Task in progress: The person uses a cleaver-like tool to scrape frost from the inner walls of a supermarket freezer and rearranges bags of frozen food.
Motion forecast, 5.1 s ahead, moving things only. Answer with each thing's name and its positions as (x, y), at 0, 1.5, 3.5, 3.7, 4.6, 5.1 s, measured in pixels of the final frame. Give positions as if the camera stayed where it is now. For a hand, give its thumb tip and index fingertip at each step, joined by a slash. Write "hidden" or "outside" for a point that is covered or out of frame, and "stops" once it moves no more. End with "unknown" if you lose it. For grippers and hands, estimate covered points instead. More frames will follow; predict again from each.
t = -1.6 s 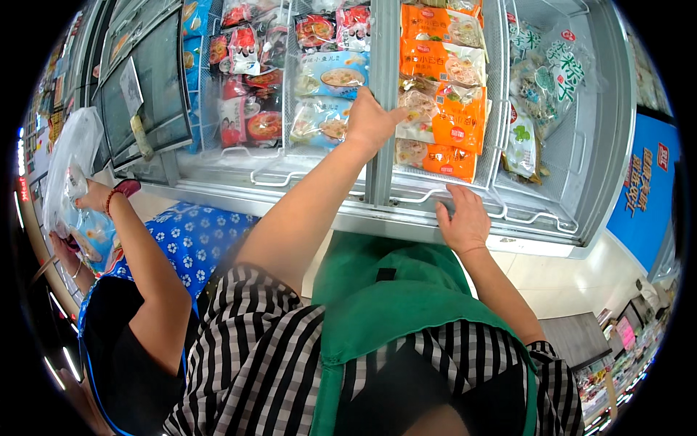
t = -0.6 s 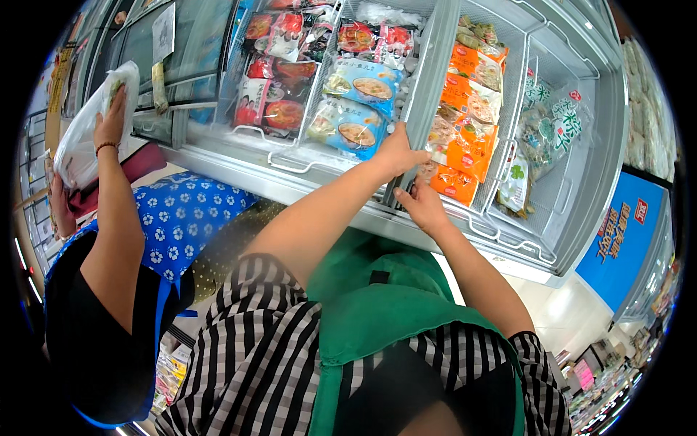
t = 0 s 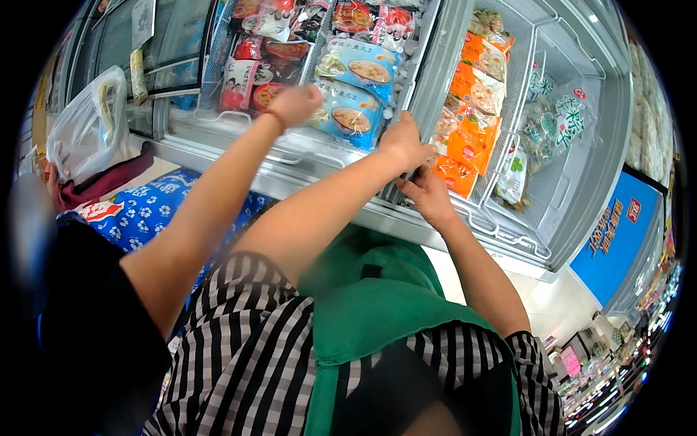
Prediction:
left hand: (430, 152)/(405, 124) (421, 158)/(399, 129) (417, 132)/(389, 88) (410, 133)/(376, 91) (404, 161)/(387, 117) (404, 162)/(386, 117)
right hand: (400, 183)/(405, 169) (390, 181)/(403, 175) (460, 207)/(468, 205) (459, 206)/(467, 204) (403, 198)/(405, 197) (416, 195)/(416, 194)

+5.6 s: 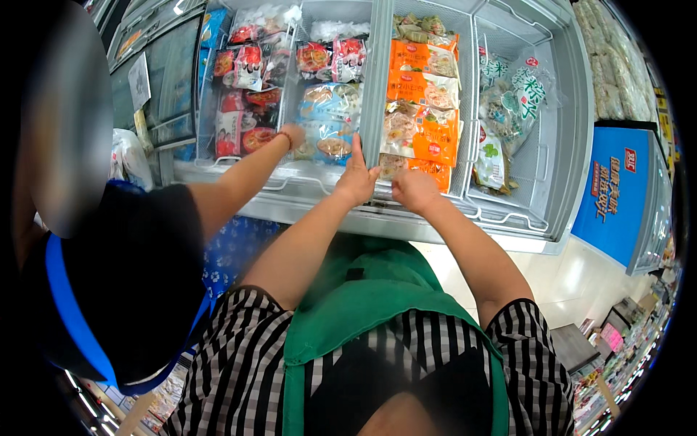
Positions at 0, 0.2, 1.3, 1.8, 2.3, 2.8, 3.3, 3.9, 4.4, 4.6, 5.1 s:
right hand: (394, 195)/(396, 193) (387, 201)/(388, 198) (387, 207)/(392, 200) (400, 202)/(403, 194) (479, 215)/(486, 205) (473, 215)/(480, 209) (484, 216)/(488, 213) (484, 221)/(487, 220) stops

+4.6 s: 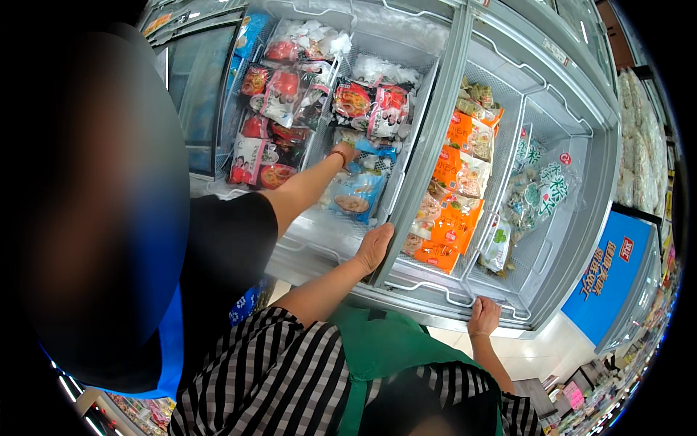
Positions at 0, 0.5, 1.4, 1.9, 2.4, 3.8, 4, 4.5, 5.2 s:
light blue frozen food bag: (367, 144) (367, 144) (367, 144) (353, 168) (351, 170) (359, 148) stops
left hand: (389, 225)/(391, 239) (388, 223)/(391, 235) (389, 222)/(396, 230) (353, 190)/(357, 200) (340, 171)/(340, 182) (323, 190)/(318, 180) (312, 194)/(311, 188) (329, 217)/(335, 215) (360, 212)/(369, 190)

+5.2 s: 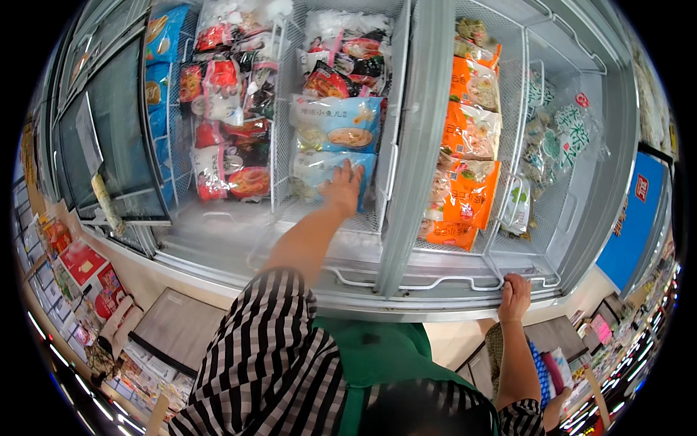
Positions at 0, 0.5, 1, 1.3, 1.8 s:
left hand: (354, 195)/(358, 167) (350, 217)/(345, 187) (298, 255)/(288, 232) (292, 267)/(267, 241) (308, 278)/(282, 239)
right hand: (507, 282)/(506, 279) (500, 278)/(502, 276) (497, 268)/(497, 267) (500, 265)/(499, 263) (500, 255)/(501, 255)

